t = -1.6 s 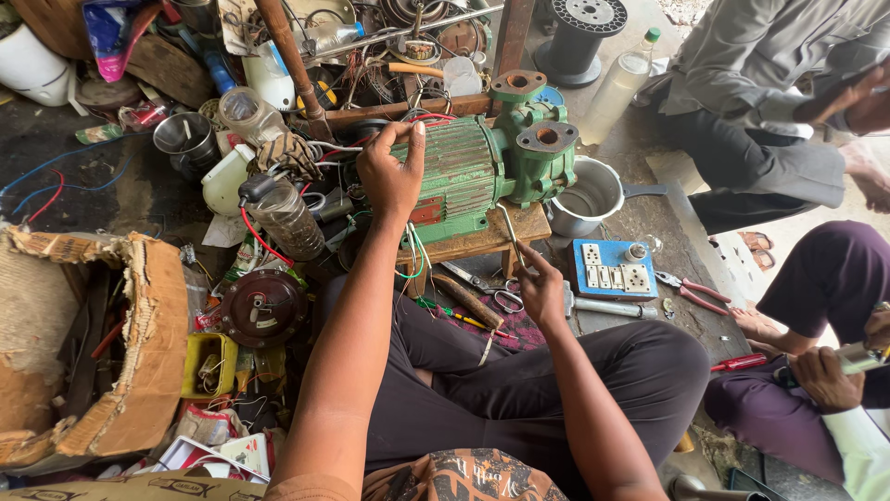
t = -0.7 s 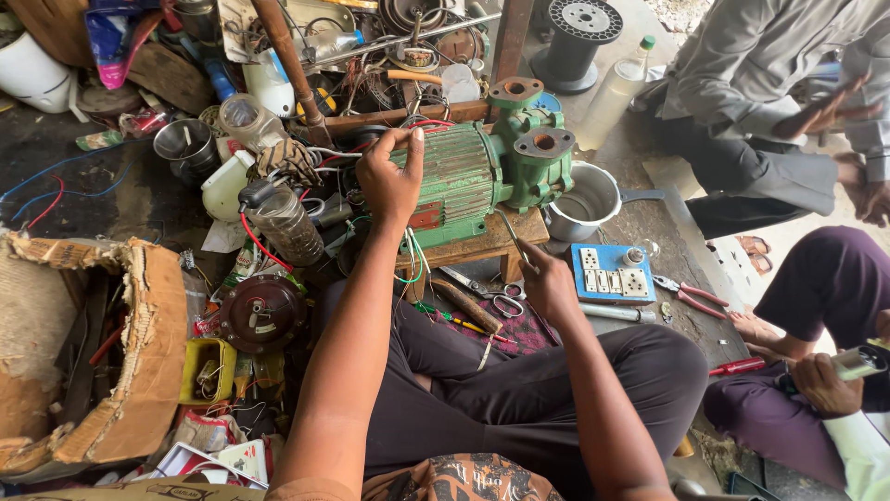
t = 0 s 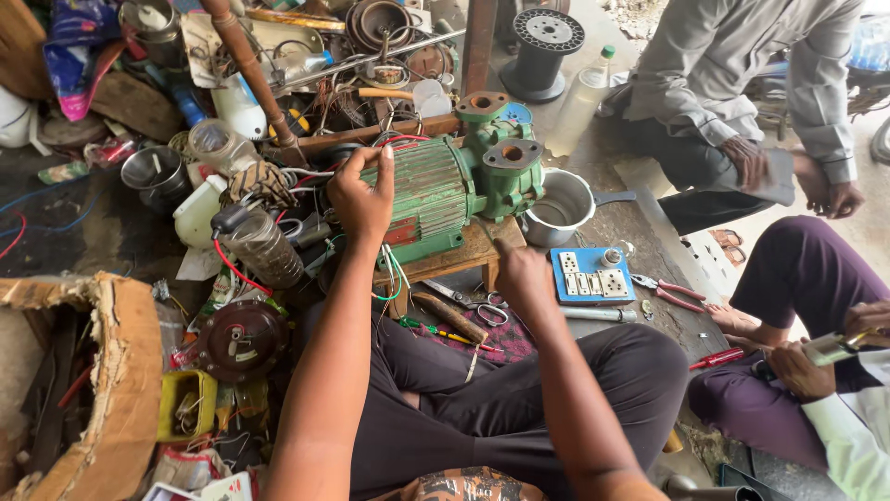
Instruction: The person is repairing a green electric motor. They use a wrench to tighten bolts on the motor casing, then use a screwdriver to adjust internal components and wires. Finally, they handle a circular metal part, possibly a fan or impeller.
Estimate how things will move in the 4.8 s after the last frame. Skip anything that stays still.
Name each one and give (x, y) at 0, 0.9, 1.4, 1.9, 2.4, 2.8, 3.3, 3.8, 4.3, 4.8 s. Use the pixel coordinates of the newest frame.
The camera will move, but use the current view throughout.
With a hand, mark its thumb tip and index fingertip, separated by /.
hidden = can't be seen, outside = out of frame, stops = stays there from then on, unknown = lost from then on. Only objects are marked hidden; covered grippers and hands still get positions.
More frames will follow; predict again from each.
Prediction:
metal offset ring wrench: (498, 248) (484, 253) (490, 250) (492, 250) (489, 250) (493, 247) (517, 253) (493, 328) (473, 339) (473, 333)
left hand: (387, 148)/(382, 154) (386, 148)/(381, 157) (387, 146)/(384, 154) (386, 148)/(382, 154) (387, 148)/(383, 155) (388, 150)/(382, 157) (384, 148)/(379, 152) (396, 288)/(387, 275) (411, 343)/(423, 334) (315, 364)/(324, 355)
right hand: (508, 260)/(498, 239) (494, 276)/(488, 253) (494, 269)/(495, 249) (494, 269)/(497, 250) (491, 270)/(495, 247) (498, 267)/(494, 245) (534, 275)/(525, 257) (509, 340)/(497, 330) (491, 344)/(482, 335) (477, 341)/(465, 328)

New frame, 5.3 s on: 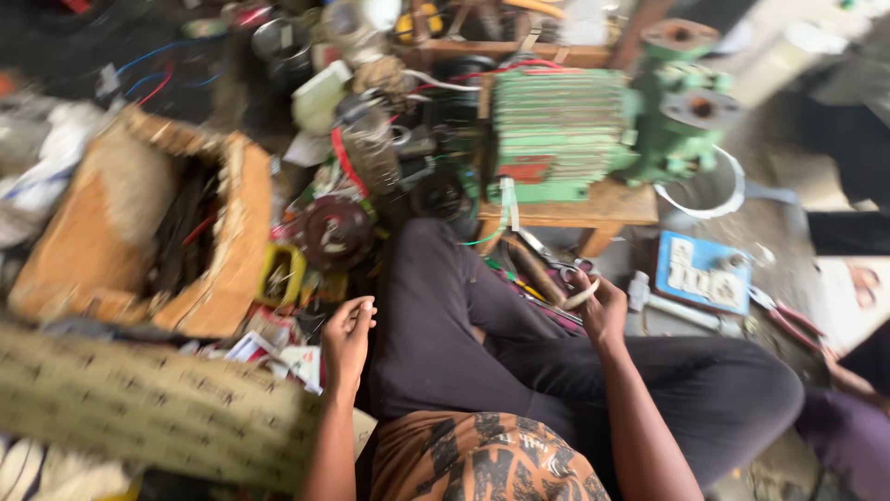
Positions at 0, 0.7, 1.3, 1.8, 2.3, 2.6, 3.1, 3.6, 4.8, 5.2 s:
metal offset ring wrench: (584, 292) (576, 325) hidden hidden hidden hidden hidden hidden hidden hidden
olive printed gasket paper sheet: (160, 411) (160, 411) (160, 411) (160, 411) outside (43, 468) (144, 433) stops
thin test lead wires with white plug: hidden hidden hidden hidden hidden hidden (192, 349) (497, 411) (551, 402) (557, 392)
left hand: (366, 303)/(370, 297) (404, 296)/(407, 296) (343, 309)/(345, 303) (328, 329)/(312, 328) (192, 357)/(152, 352) (200, 332)/(181, 331) (214, 376)/(221, 350) (333, 332)/(339, 328) (524, 360)/(532, 374) (499, 364)/(507, 355)
right hand: (579, 275)/(572, 281) (855, 425)/(838, 419) (634, 403)/(663, 387) (666, 362)/(688, 348) unknown

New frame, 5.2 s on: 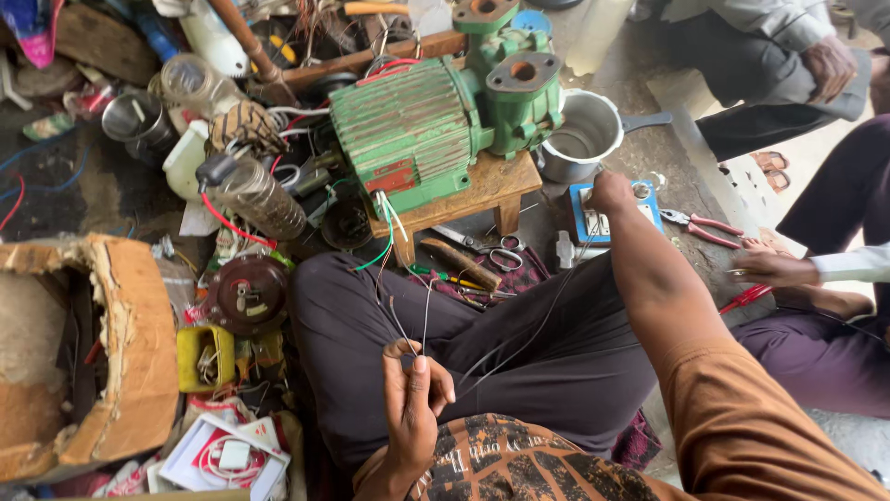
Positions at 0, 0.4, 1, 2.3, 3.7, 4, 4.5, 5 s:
thin test lead wires with white plug: (515, 355) (496, 337) (449, 364) (439, 364) (415, 286) (414, 284) (409, 282) (423, 283)
left hand: (418, 358)/(425, 347) (397, 371)/(400, 362) (376, 358)/(382, 353) (342, 319)/(353, 315) (296, 201)/(297, 203) stops
right hand: (582, 209)/(597, 193) (574, 231)/(579, 222) (472, 324)/(469, 320) (435, 282)/(435, 275) (431, 285)/(431, 278) (432, 291)/(432, 284) (392, 302)/(386, 293) (440, 309)/(439, 303)

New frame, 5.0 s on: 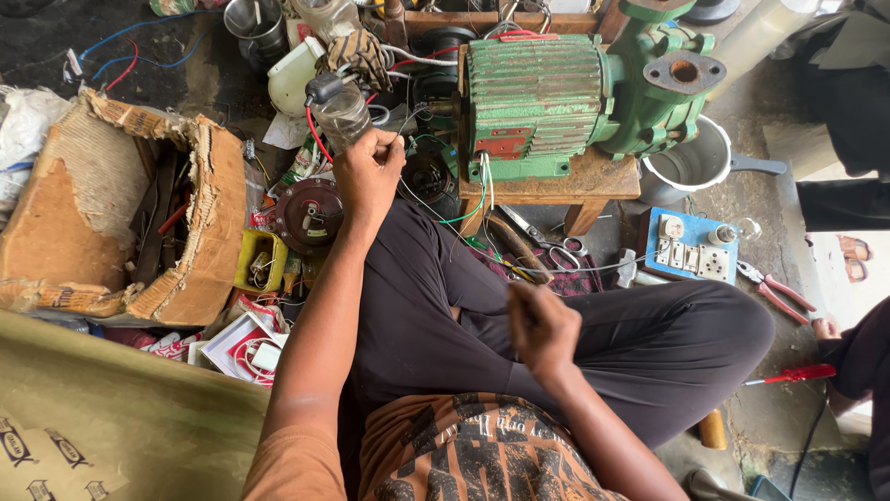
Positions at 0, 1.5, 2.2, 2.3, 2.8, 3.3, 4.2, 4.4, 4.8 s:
thin test lead wires with white plug: (501, 262) (507, 261) (515, 259) (515, 259) (514, 259) (496, 298) (490, 306) (495, 336) (498, 342)
left hand: (400, 139)/(396, 141) (402, 137)/(397, 141) (402, 136)/(397, 139) (402, 136)/(397, 138) (401, 138)/(394, 142) (379, 233)/(374, 229) (387, 267)/(384, 265) (409, 280)/(406, 277) (423, 271)/(418, 267)
right hand: (509, 293)/(511, 287) (518, 290)/(522, 285) (547, 186)/(551, 182) (548, 185)/(552, 181) (560, 175)/(564, 171) stops

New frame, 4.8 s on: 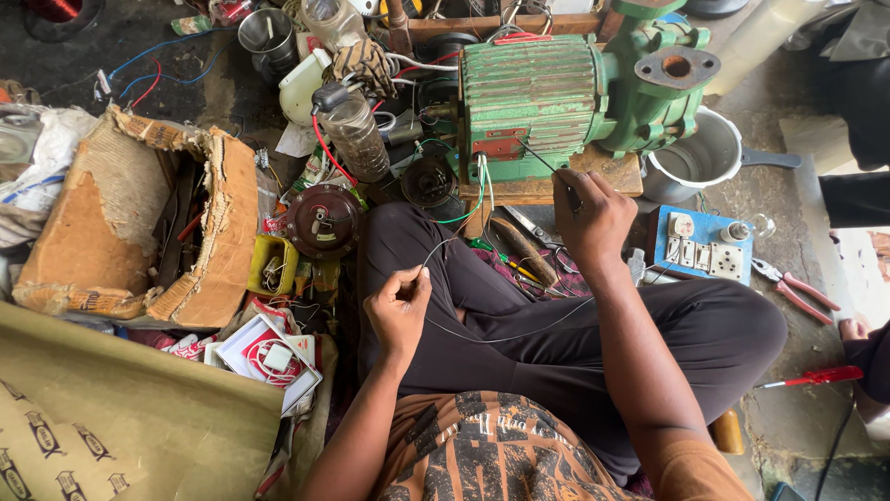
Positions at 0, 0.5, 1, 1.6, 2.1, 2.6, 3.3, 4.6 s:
thin test lead wires with white plug: (501, 340) (498, 342) (498, 342) (503, 342) (504, 341) (499, 342) (511, 320) (538, 301)
left hand: (426, 271)/(421, 268) (418, 271)/(414, 268) (456, 298)/(452, 296) (466, 306)/(462, 303) (478, 300)/(475, 298) (464, 306)/(462, 305) (512, 324)/(519, 316) (501, 326)/(501, 315)
right hand: (559, 177)/(562, 175) (559, 180)/(562, 176) (559, 180)/(561, 178) (558, 183)/(561, 180) (556, 184)/(559, 181) (558, 189)/(561, 187) (518, 331)/(528, 338) (631, 256)/(619, 257)

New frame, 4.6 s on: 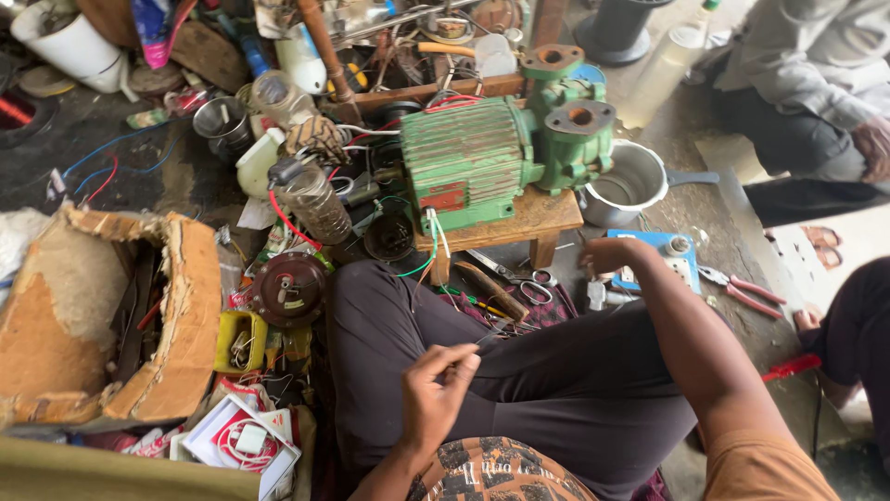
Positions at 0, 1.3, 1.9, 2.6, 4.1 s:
metal offset ring wrench: hidden (515, 311) (550, 230) (543, 219) (538, 217)
thin test lead wires with white plug: (512, 326) (439, 310) (453, 328) stops
left hand: (469, 357)/(468, 346) (255, 377)/(254, 365) (403, 193)/(395, 173) (496, 95)/(467, 88) (493, 96)/(466, 93)
right hand: (594, 270)/(583, 272) (526, 312)/(525, 309) (565, 262)/(556, 247) (546, 247)/(549, 228) (544, 248)/(546, 230)

